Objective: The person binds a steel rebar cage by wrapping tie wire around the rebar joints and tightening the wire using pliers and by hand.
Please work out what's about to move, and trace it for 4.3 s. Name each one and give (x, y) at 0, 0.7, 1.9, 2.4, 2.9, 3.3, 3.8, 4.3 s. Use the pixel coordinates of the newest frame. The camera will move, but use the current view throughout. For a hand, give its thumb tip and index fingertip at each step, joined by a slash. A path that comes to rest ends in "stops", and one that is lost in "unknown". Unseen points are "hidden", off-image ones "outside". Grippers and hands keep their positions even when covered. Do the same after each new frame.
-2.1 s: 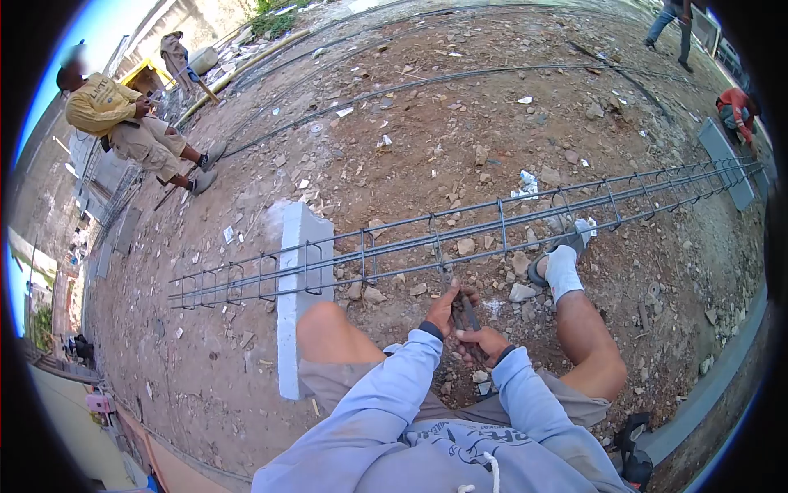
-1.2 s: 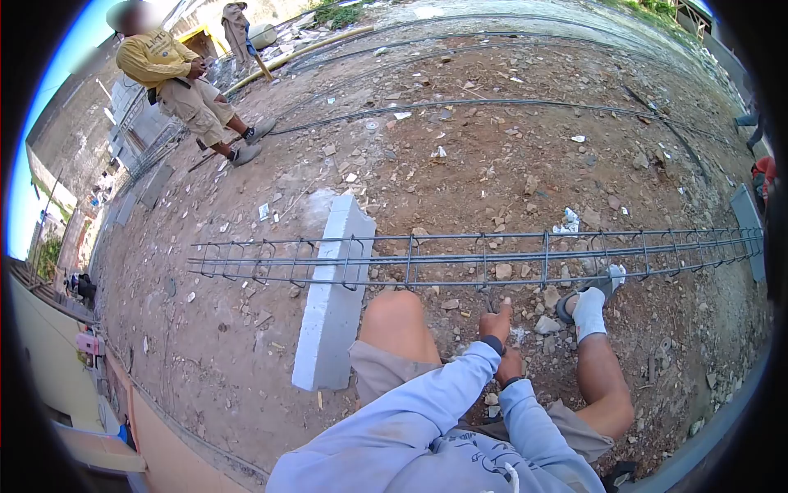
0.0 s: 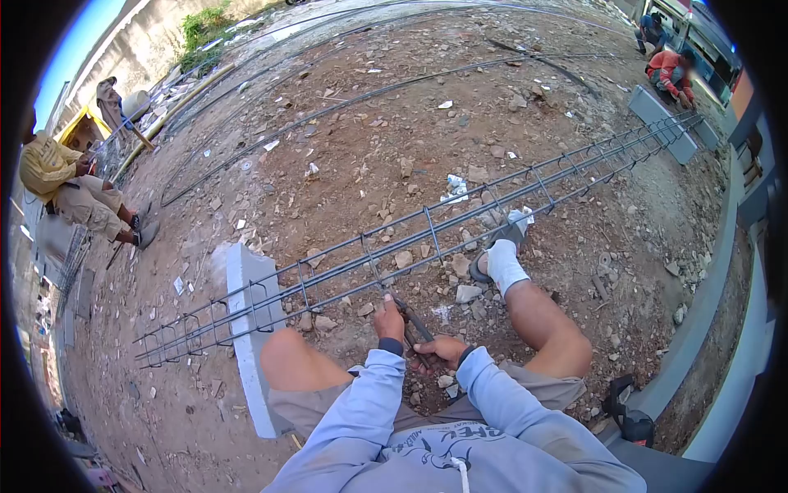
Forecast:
dark metal pliers: (415, 323) (451, 314) stops
thin tie wire piece: hidden (416, 312) (446, 260) (447, 258) stops
left hand: (387, 297)/(396, 308) (403, 286)/(417, 288) (443, 254)/(437, 252) (446, 257)/(441, 249) (447, 258)/(441, 238) (443, 259)/(442, 243) (442, 257)/(447, 248) (439, 257)/(446, 252)
right hand: (415, 348)/(412, 357) (422, 322)/(426, 315) (451, 269)/(447, 261) (451, 262)/(447, 254) (453, 262)/(450, 255) (450, 262)/(451, 254) (451, 261)/(452, 257) (453, 261)/(457, 261)

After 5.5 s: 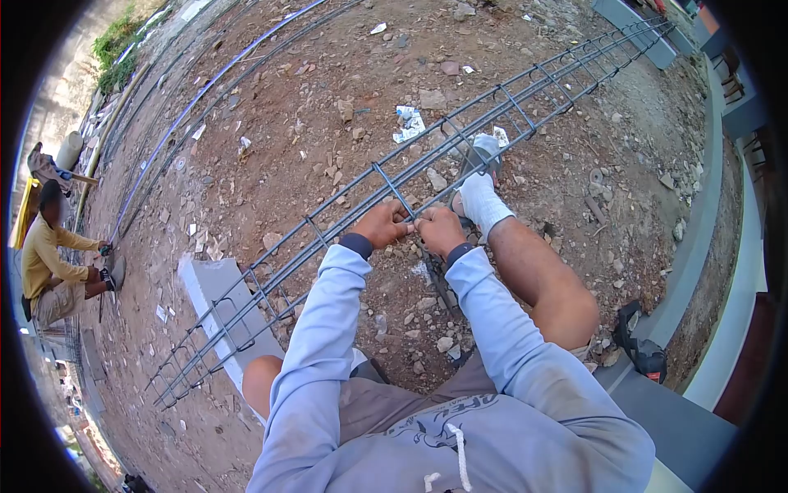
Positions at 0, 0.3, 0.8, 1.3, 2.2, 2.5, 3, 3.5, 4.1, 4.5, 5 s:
thin tie wire piece: (411, 223) (411, 219) (412, 218) (410, 215) (409, 217) (411, 217) (415, 218) (415, 224) (400, 207) (413, 214) (409, 218)
left hand: (416, 227)/(408, 222) (414, 224)/(401, 216) (410, 223)/(403, 222) (406, 214)/(402, 207) (401, 215)/(403, 207) (402, 215)/(401, 207) (405, 232)/(413, 219) (400, 227)/(408, 219) (401, 223)/(401, 210) (404, 222)/(403, 212) (404, 224)/(409, 215)
right hand: (419, 220)/(424, 223) (417, 216)/(422, 226) (416, 216)/(417, 230) (413, 214)/(424, 220) (417, 216)/(424, 224) (416, 217)/(425, 227) (417, 218)/(422, 227) (425, 244)/(429, 241) (407, 210)/(412, 203) (431, 223)/(440, 214) (452, 251)/(459, 252)

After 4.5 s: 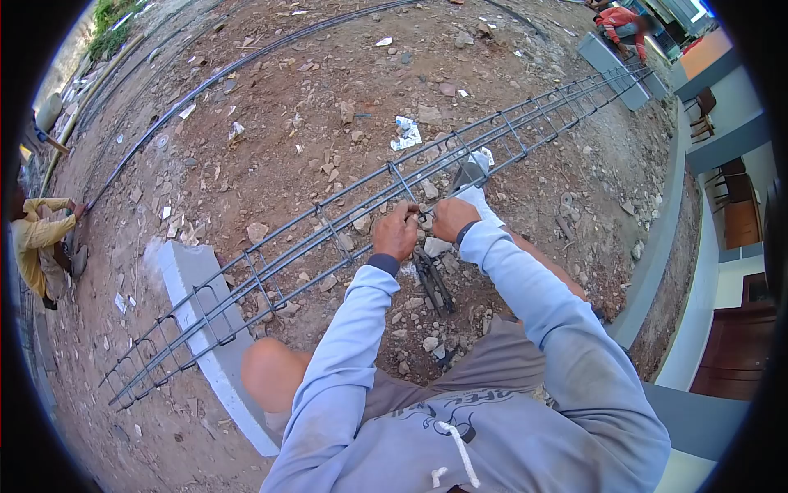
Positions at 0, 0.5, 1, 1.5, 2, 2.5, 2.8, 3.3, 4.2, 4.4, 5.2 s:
dark metal pliers: (431, 277) (431, 277) (436, 275) (473, 257) (467, 224) (466, 225) (455, 231) (452, 263) (474, 249) (474, 246) (473, 233)
left hand: (415, 218)/(413, 209) (416, 219)/(420, 211) (418, 223)/(409, 215) (430, 233)/(429, 227) (425, 235)/(426, 229) (425, 235)/(427, 230) (424, 233)/(426, 230) (433, 222)/(451, 225) (450, 215)/(455, 220) (448, 206)/(456, 217) (437, 209)/(453, 211)
right hand: (436, 222)/(444, 215) (447, 252)/(450, 255) (438, 291)/(447, 276) (484, 275)/(474, 255) (488, 251)/(470, 220) (485, 250)/(466, 222) (480, 247)/(474, 226) (450, 275)/(447, 278) (488, 272)/(495, 247) (492, 265)/(497, 252) (493, 258)/(503, 233)

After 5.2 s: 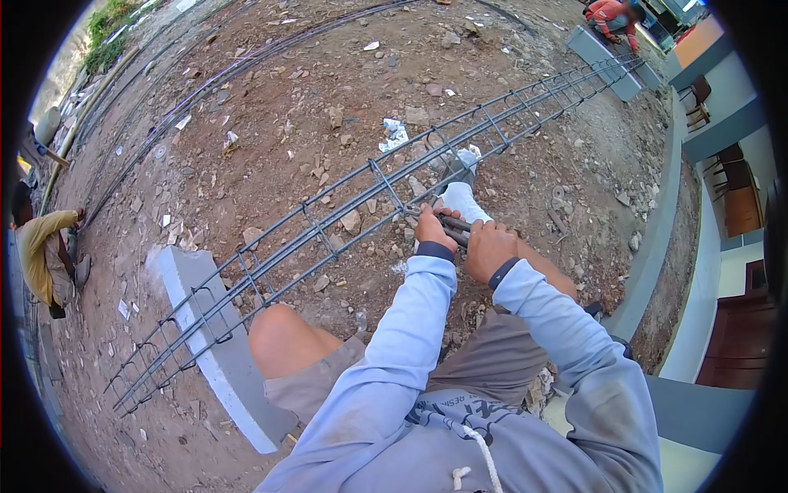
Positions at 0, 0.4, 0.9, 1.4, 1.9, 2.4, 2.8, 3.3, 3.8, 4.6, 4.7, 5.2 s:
dark metal pliers: (453, 227) (450, 225) (451, 217) (452, 218) (455, 215) (457, 222) (447, 209) (448, 191) (446, 212) (451, 218) (448, 223) (453, 234)
left hand: (421, 206)/(437, 207) (420, 200)/(441, 209) (420, 196)/(438, 199) (421, 197)/(437, 204) (440, 198)/(453, 201) (443, 200)/(451, 209) (429, 191)/(454, 200) (429, 186)/(450, 190) (430, 204)/(450, 215) (430, 197)/(445, 211) (424, 199)/(443, 208) (433, 205)/(443, 208)
right hand: (475, 251)/(485, 226) (474, 252)/(488, 254) (477, 228)/(480, 201) (474, 233)/(481, 228) (478, 230)/(481, 229) (471, 240)/(481, 239) (468, 228)/(465, 197) (468, 202)/(465, 170) (468, 217)/(473, 213) (471, 231)/(479, 213) (467, 239)/(473, 229) (466, 265)/(476, 231)

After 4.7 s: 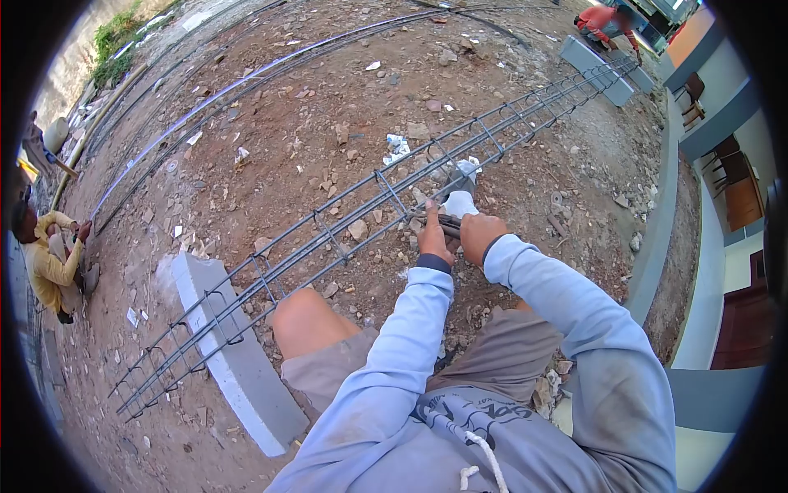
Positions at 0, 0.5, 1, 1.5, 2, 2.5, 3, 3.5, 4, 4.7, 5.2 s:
dark metal pliers: (449, 224) (454, 234) (456, 242) (429, 270) (422, 288) (404, 283) (423, 282) (440, 245) (441, 176) (489, 134) (513, 150)
left hand: (426, 203)/(444, 211) (435, 210)/(445, 212) (421, 222)/(428, 226) (412, 235)/(411, 243) (405, 252)/(424, 252) (389, 256)/(406, 261) (413, 249)/(430, 254) (440, 218)/(451, 229) (438, 157)/(445, 165) (477, 121)/(485, 124) (494, 135)/(500, 132)
right hand: (467, 237)/(472, 228) (467, 260)/(475, 230) (462, 256)/(470, 265) (435, 274)/(424, 282) (432, 329)/(440, 292) (507, 367)/(507, 372) (479, 382)/(487, 383) (499, 355)/(513, 356) (574, 251)/(590, 250) (577, 206)/(579, 210) (542, 106)/(535, 111)

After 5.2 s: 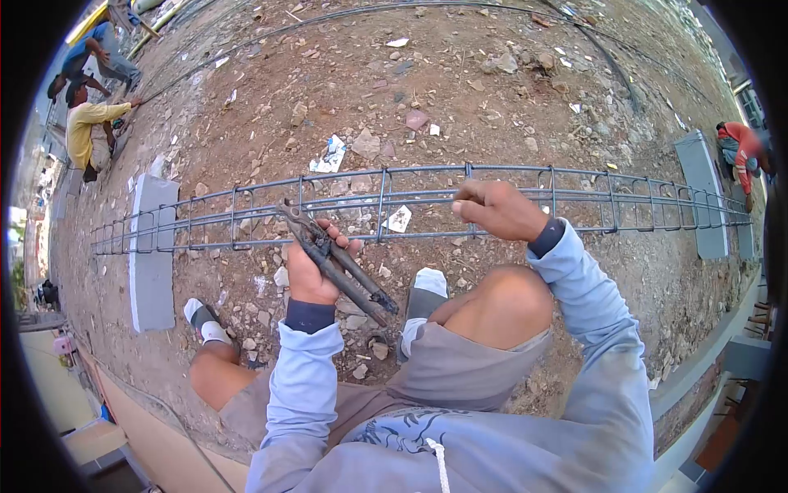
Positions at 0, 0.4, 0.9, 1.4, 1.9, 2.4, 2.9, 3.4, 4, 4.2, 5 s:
dark metal pliers: (330, 256) (421, 211) (486, 171) (486, 198) stops
thin tie wire piece: hidden (364, 166) (330, 242) (331, 260) (318, 256) (310, 240) (308, 242) (305, 243) stops
left hand: (308, 223)/(325, 221) (369, 176)/(386, 171) (333, 245)/(336, 237) (328, 250)/(333, 245) (302, 245)/(294, 236) (302, 239)/(295, 227) (301, 231)/(297, 235) (295, 245)/(299, 245) (303, 248)/(316, 245) (309, 248)/(318, 244) (291, 237)/(306, 242)
right hand: (455, 212)/(460, 210) (397, 238)/(397, 220) (478, 186)/(503, 176) (336, 272)/(335, 261) (338, 268)/(333, 260) (319, 240)/(316, 233) (308, 248)/(313, 244) (304, 252)/(315, 253) (299, 254)/(312, 256) stops

